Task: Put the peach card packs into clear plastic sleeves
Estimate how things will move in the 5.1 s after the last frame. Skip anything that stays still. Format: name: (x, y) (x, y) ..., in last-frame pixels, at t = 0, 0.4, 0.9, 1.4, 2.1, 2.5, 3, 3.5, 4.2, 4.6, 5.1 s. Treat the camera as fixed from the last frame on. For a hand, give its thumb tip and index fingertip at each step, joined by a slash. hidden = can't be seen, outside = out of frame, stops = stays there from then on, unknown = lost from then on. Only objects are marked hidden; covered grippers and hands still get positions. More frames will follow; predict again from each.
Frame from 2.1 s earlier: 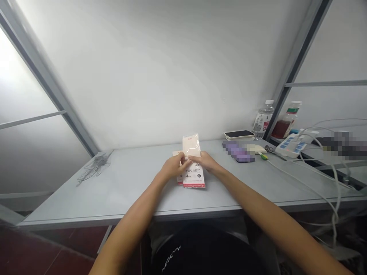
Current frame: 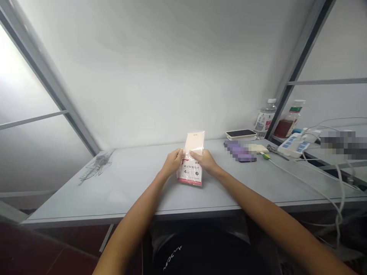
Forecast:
peach card pack: (192, 159) (195, 155) (194, 156) (169, 159) (159, 168) (156, 169) stops
peach card pack: (180, 173) (180, 173) (180, 173) (180, 173) (180, 173) (180, 173) (184, 163) (191, 155) (192, 161) (193, 161) (193, 156)
clear plastic sleeve: (192, 159) (194, 155) (193, 156) (211, 166) (218, 164) (217, 164) (217, 164) hidden hidden hidden hidden
clear plastic sleeve: hidden hidden hidden (187, 165) (187, 165) (187, 165) (184, 163) (191, 155) (193, 160) (193, 160) (193, 155)
left hand: (182, 150)/(181, 159) (179, 153)/(179, 149) (185, 151)/(184, 156) (162, 153)/(160, 156) (155, 164)/(150, 166) (158, 158)/(154, 163) (180, 162)/(177, 165) (184, 154)/(183, 160) (186, 155)/(184, 163) (185, 154)/(184, 162) (181, 154)/(182, 151)
right hand: (189, 152)/(188, 155) (190, 153)/(188, 152) (189, 153)/(187, 153) (203, 155)/(206, 149) (211, 157)/(219, 153) (208, 151)/(212, 148) (192, 160)/(194, 165) (188, 153)/(190, 157) (187, 156)/(186, 160) (188, 157)/(187, 160) (189, 153)/(189, 152)

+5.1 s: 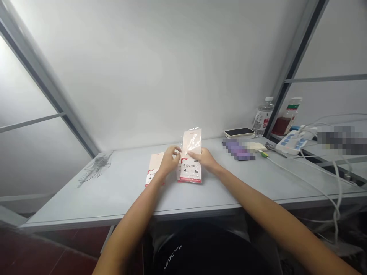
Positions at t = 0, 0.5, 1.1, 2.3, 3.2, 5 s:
peach card pack: (192, 156) (182, 150) (159, 164) (158, 173) stops
peach card pack: (183, 177) (183, 177) (183, 177) (188, 153) (191, 160) (160, 164)
clear plastic sleeve: (192, 155) (196, 151) (213, 159) (216, 166) stops
clear plastic sleeve: hidden (188, 177) (188, 177) (188, 153) (191, 159) (213, 160)
left hand: (180, 154)/(180, 151) (174, 146)/(174, 153) (154, 165)/(151, 166) (180, 154)/(180, 159) (184, 153)/(181, 162) (155, 162)/(152, 163)
right hand: (188, 152)/(187, 152) (192, 148)/(194, 147) (205, 157)/(212, 150) (187, 153)/(188, 154) (186, 158)/(186, 160) (207, 155)/(213, 152)

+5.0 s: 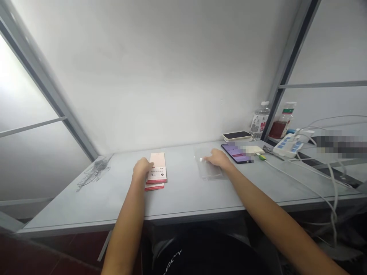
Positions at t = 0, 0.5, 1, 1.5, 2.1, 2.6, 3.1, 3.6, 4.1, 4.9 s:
peach card pack: (157, 167) (157, 169) (157, 169) (156, 168) (156, 168) (153, 164) (154, 155) (158, 149) (192, 158) (184, 147)
clear plastic sleeve: (209, 163) (209, 166) (209, 166) (209, 166) (211, 165) (208, 164) (205, 157) (201, 162) (189, 152) (195, 164)
left hand: (153, 165)/(150, 166) (169, 156)/(166, 163) (165, 170)/(151, 164) (164, 170)/(154, 169) (162, 169)/(150, 168) (156, 165)/(147, 161) (154, 157)/(152, 159) (161, 150)/(159, 149) (187, 161)/(187, 164) (178, 154)/(180, 157)
right hand: (203, 159)/(209, 155) (193, 154)/(195, 160) (201, 156)/(209, 155) (205, 163)/(214, 162) (207, 161)/(213, 160) (203, 153)/(202, 153) (200, 145)/(199, 149) (191, 153)/(196, 155) (188, 158)/(189, 158) (187, 156)/(187, 157)

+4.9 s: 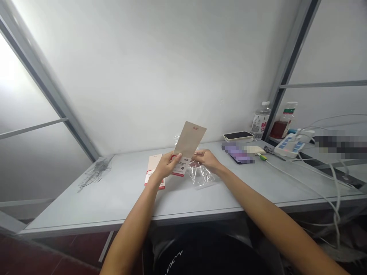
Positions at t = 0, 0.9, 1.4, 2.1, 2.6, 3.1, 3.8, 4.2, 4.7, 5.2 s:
peach card pack: (187, 149) (172, 143) (176, 147) (178, 149) (183, 156) (182, 155) (180, 165) (179, 170) (181, 174) (183, 179)
clear plastic sleeve: (198, 165) (194, 169) (188, 168) (190, 163) (199, 158) (198, 159) (196, 162) (194, 165) (196, 168) (200, 173)
left hand: (180, 155)/(182, 159) (169, 148)/(170, 155) (174, 149)/(176, 158) (175, 151)/(176, 154) (181, 158)/(183, 161) (180, 158)/(182, 159) (179, 156)/(181, 152) (174, 152)/(178, 153) (177, 156)/(181, 156) (183, 161)/(185, 159)
right hand: (189, 157)/(189, 158) (186, 163)/(187, 161) (185, 164)/(184, 159) (186, 159)/(184, 154) (190, 155)/(191, 153) (191, 153)/(192, 143) (187, 161)/(186, 147) (187, 164)/(185, 149) (187, 168)/(184, 149) (188, 159)/(187, 154)

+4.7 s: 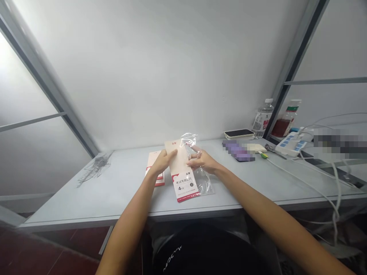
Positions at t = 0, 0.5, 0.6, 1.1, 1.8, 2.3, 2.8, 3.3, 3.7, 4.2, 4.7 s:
peach card pack: (182, 170) (184, 175) (185, 177) (186, 165) (186, 160) (187, 161) (193, 158) (191, 155) (190, 156) stops
clear plastic sleeve: (197, 164) (202, 169) (202, 176) (198, 169) (194, 160) (191, 159) stops
left hand: (178, 151)/(181, 152) (183, 156)/(186, 154) (186, 159)/(187, 157) (189, 159)/(191, 161) (184, 154)/(185, 156) (183, 151)/(181, 157) (183, 152)/(184, 155) (180, 148)/(180, 152) (184, 150)/(187, 157) (185, 151)/(184, 161) (184, 150)/(184, 160)
right hand: (188, 164)/(185, 145) (189, 154)/(188, 150) (188, 157)/(188, 154) (194, 145)/(195, 145) (190, 154)/(188, 153) (188, 156)/(186, 151) (190, 152)/(191, 147) (188, 154)/(189, 148) (188, 154)/(188, 151) (186, 156)/(185, 156) (187, 155)/(185, 157)

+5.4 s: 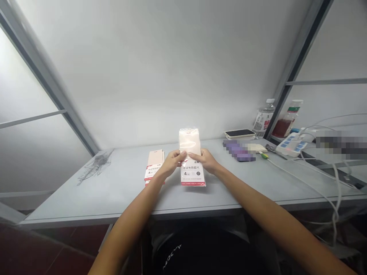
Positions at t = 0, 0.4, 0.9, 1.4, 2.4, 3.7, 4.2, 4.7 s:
peach card pack: (154, 166) (154, 166) (154, 166) (159, 165) (155, 163) (181, 148) (186, 153) (184, 153)
peach card pack: (192, 157) (191, 157) (188, 169) (191, 183) stops
clear plastic sleeve: hidden hidden hidden (213, 165) (215, 165) (198, 154) (188, 158) (191, 160)
clear plastic sleeve: (192, 157) (191, 156) (188, 169) (191, 183) stops
left hand: (187, 152)/(187, 159) (188, 152)/(187, 159) (184, 166)/(176, 170) (171, 161)/(158, 159) (160, 165)/(148, 158) (181, 147)/(183, 148) (187, 152)/(187, 156) (183, 150)/(184, 153)
right hand: (189, 155)/(188, 157) (189, 154)/(187, 157) (189, 165)/(193, 164) (200, 160)/(210, 156) (203, 164)/(215, 159) (194, 145)/(196, 153) (191, 149)/(192, 150) (192, 147)/(195, 150)

